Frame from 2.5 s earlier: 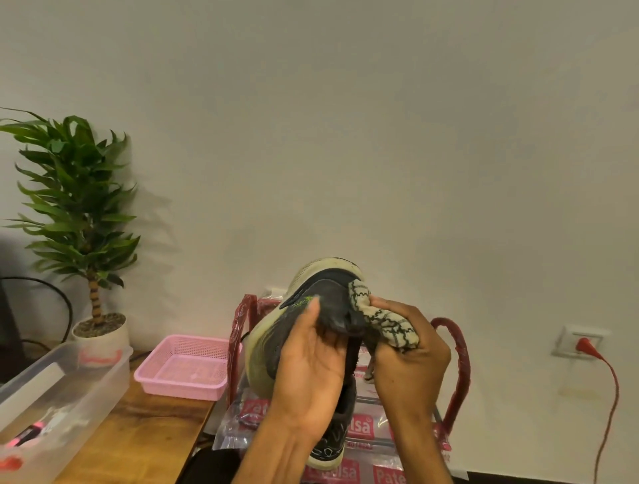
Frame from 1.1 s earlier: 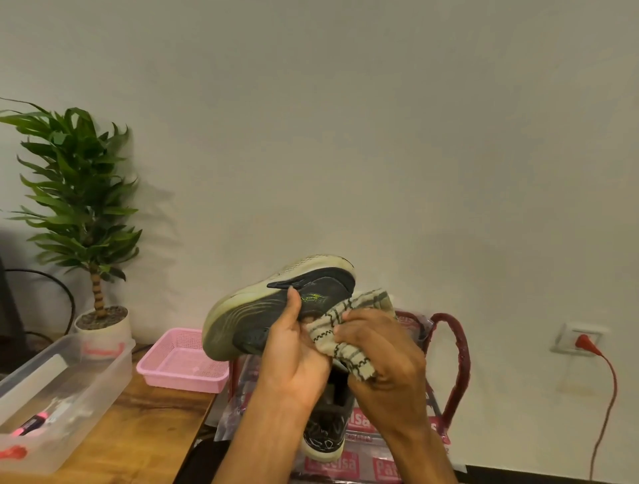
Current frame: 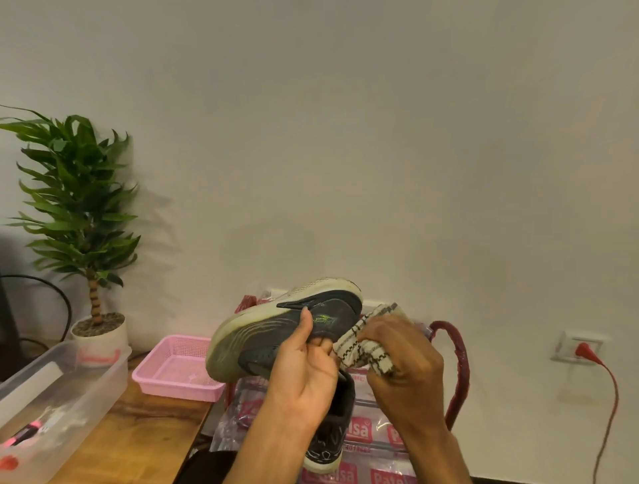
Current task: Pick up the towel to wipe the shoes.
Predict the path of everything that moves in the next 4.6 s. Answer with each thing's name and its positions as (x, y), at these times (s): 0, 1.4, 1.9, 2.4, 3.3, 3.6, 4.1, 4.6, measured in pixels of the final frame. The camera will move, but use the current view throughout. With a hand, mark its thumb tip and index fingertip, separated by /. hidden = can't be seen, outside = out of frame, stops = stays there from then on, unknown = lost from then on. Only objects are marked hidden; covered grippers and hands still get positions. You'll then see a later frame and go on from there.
grey-green sneaker with cream sole: (280, 325) (254, 319) (256, 324) (258, 329) (252, 330) (250, 322) (262, 310) (273, 306)
white towel with black check pattern: (363, 339) (362, 315) (332, 309) (334, 314) (344, 318) (346, 319) (373, 332) (386, 333)
left hand: (313, 309)/(335, 306) (346, 330)/(350, 319) unknown
right hand: (367, 340)/(358, 330) (363, 337)/(353, 300) (330, 343)/(312, 297) (336, 345)/(316, 306) (343, 331)/(332, 310) (343, 327)/(337, 299) (367, 363)/(366, 312) (377, 352)/(382, 311)

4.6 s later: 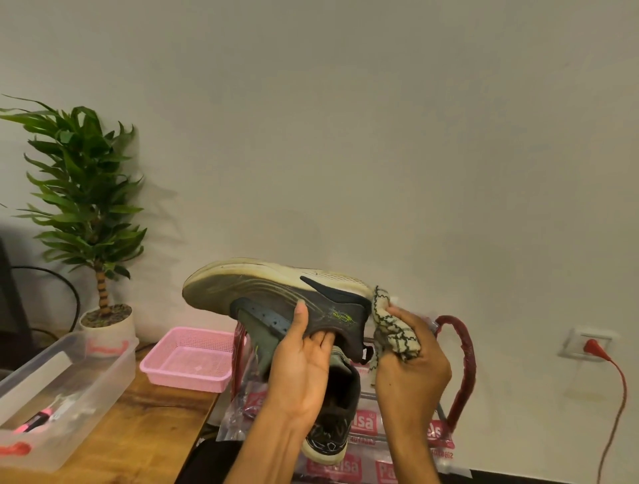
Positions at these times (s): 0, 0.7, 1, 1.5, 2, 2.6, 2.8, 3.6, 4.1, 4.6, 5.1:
grey-green sneaker with cream sole: (280, 299) (282, 279) (287, 284) (288, 281) (291, 282) (289, 298) (287, 298) (299, 297) (312, 302) (328, 324) (326, 306)
white towel with black check pattern: (393, 327) (357, 311) (350, 318) (376, 311) (377, 318) (378, 320) (378, 322) (379, 340) (388, 349) (390, 347) (356, 341)
left hand: (305, 304)/(315, 291) (313, 294)/(342, 293) (312, 298)/(348, 303) (315, 295)/(329, 288) (316, 293)/(328, 284) (310, 295)/(332, 302) (306, 291)/(331, 299) (333, 294)/(326, 300) (333, 301)/(325, 307) (329, 290)/(338, 302) (335, 302)/(347, 308)
right hand: (384, 347)/(390, 305) (355, 329)/(353, 292) (336, 336)/(329, 306) (374, 350)/(371, 292) (371, 366)/(376, 301) (373, 363)/(377, 300) (373, 364)/(380, 301) (367, 368)/(370, 319) (374, 368)/(378, 328) (369, 363)/(376, 326) (345, 380)/(339, 323)

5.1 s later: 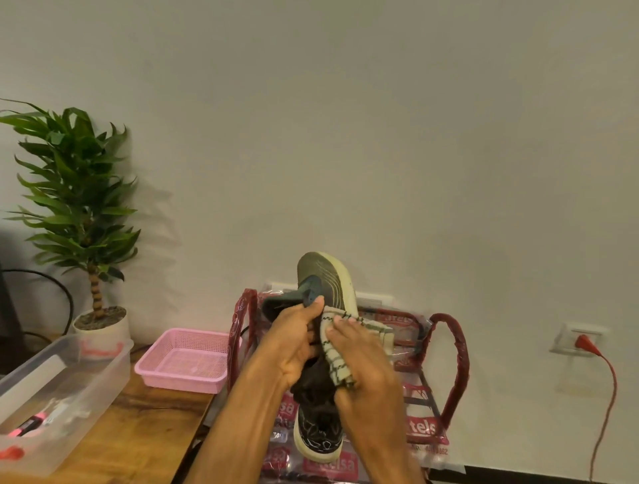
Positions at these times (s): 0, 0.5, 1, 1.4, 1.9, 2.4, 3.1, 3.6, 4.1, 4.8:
grey-green sneaker with cream sole: (319, 304) (325, 321) (328, 320) (329, 322) (326, 328) (324, 308) (331, 312) (340, 319) (343, 318) (336, 310)
white towel with black check pattern: (349, 339) (351, 325) (354, 317) (366, 312) (361, 329) (362, 319) (377, 339) (384, 342) (396, 336) (393, 329)
left hand: (329, 301)/(341, 307) (329, 304)/(343, 306) (325, 297)/(339, 294) (325, 305)/(338, 301) (325, 307)/(337, 305) (328, 301)/(340, 297) (334, 319)/(359, 297) (321, 326)/(336, 303) (318, 301)/(310, 289) (336, 333)/(333, 313)
right hand: (340, 378)/(333, 321) (346, 353)/(338, 312) (359, 346)/(346, 303) (363, 325)/(358, 295) (357, 352)/(349, 314) (352, 335)/(350, 293) (353, 336)/(363, 322) (358, 339)/(376, 319) (373, 336)/(387, 315) (369, 333)/(386, 306)

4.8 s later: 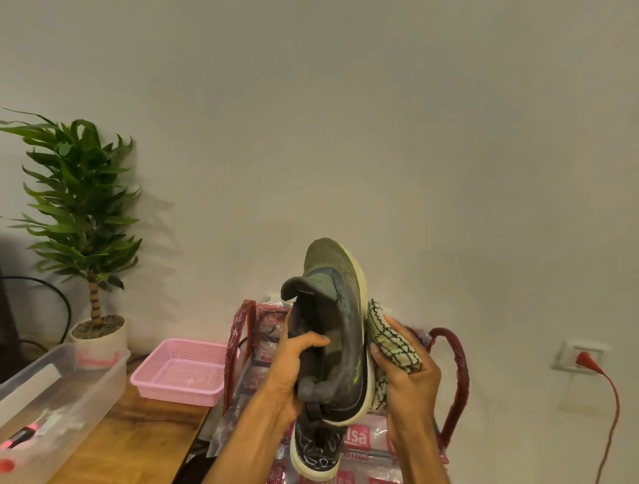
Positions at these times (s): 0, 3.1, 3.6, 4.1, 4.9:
grey-green sneaker with cream sole: (334, 324) (303, 335) hidden hidden hidden
white towel with black check pattern: (391, 344) (360, 331) (399, 312) hidden hidden
left hand: (334, 347)/(331, 326) (303, 326)/(322, 343) unknown
right hand: (367, 348)/(385, 321) (360, 347)/(344, 317) (401, 328)/(392, 294) unknown

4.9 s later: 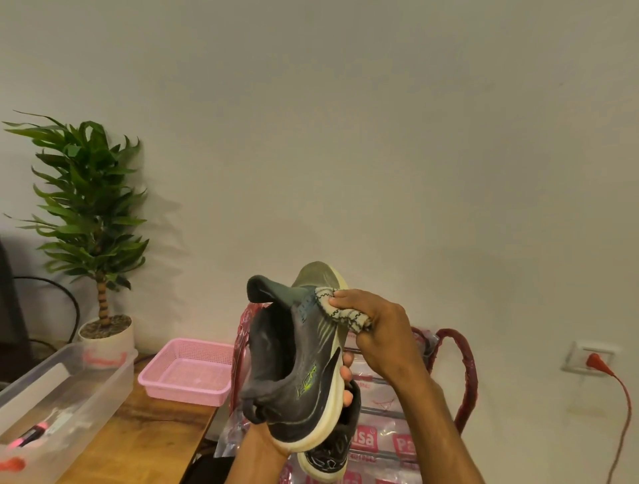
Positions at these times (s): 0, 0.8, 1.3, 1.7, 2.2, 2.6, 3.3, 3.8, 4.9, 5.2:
grey-green sneaker with cream sole: hidden hidden (325, 334) (328, 332) (333, 330) (340, 326) (341, 329) (334, 337) (356, 334) (351, 338)
white towel with black check pattern: hidden hidden (375, 339) (374, 343) (384, 345) (391, 354) (369, 326) (367, 344) (413, 334) (377, 320)

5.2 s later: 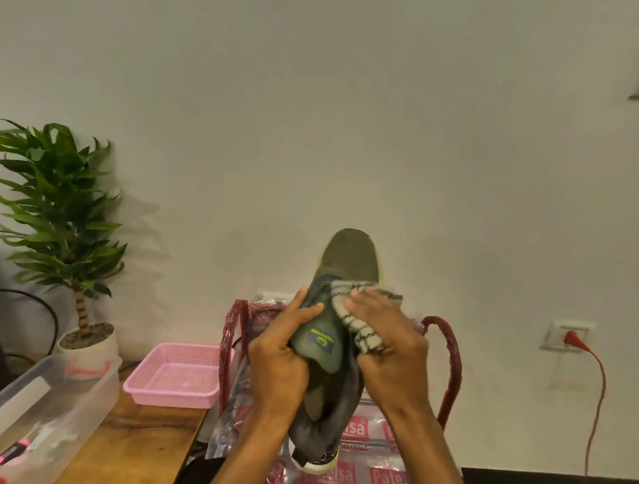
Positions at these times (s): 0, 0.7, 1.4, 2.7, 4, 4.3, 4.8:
grey-green sneaker with cream sole: (333, 331) (341, 332) (333, 343) (321, 348) (335, 369) (339, 369) (334, 363)
white towel with black check pattern: (358, 311) (370, 298) (362, 307) (347, 302) (374, 316) (386, 305) (368, 307)
left hand: (306, 333)/(317, 306) (320, 329)/(329, 308) (315, 337)/(322, 308) (305, 330)/(310, 312) (331, 352)/(340, 343) (330, 352)/(341, 342) (318, 342)/(333, 322)
right hand: (359, 339)/(351, 295) (381, 331)/(365, 285) (354, 325)/(351, 303) (343, 319)/(333, 299) (355, 339)/(352, 321) (368, 328)/(364, 308) (353, 322)/(353, 310)

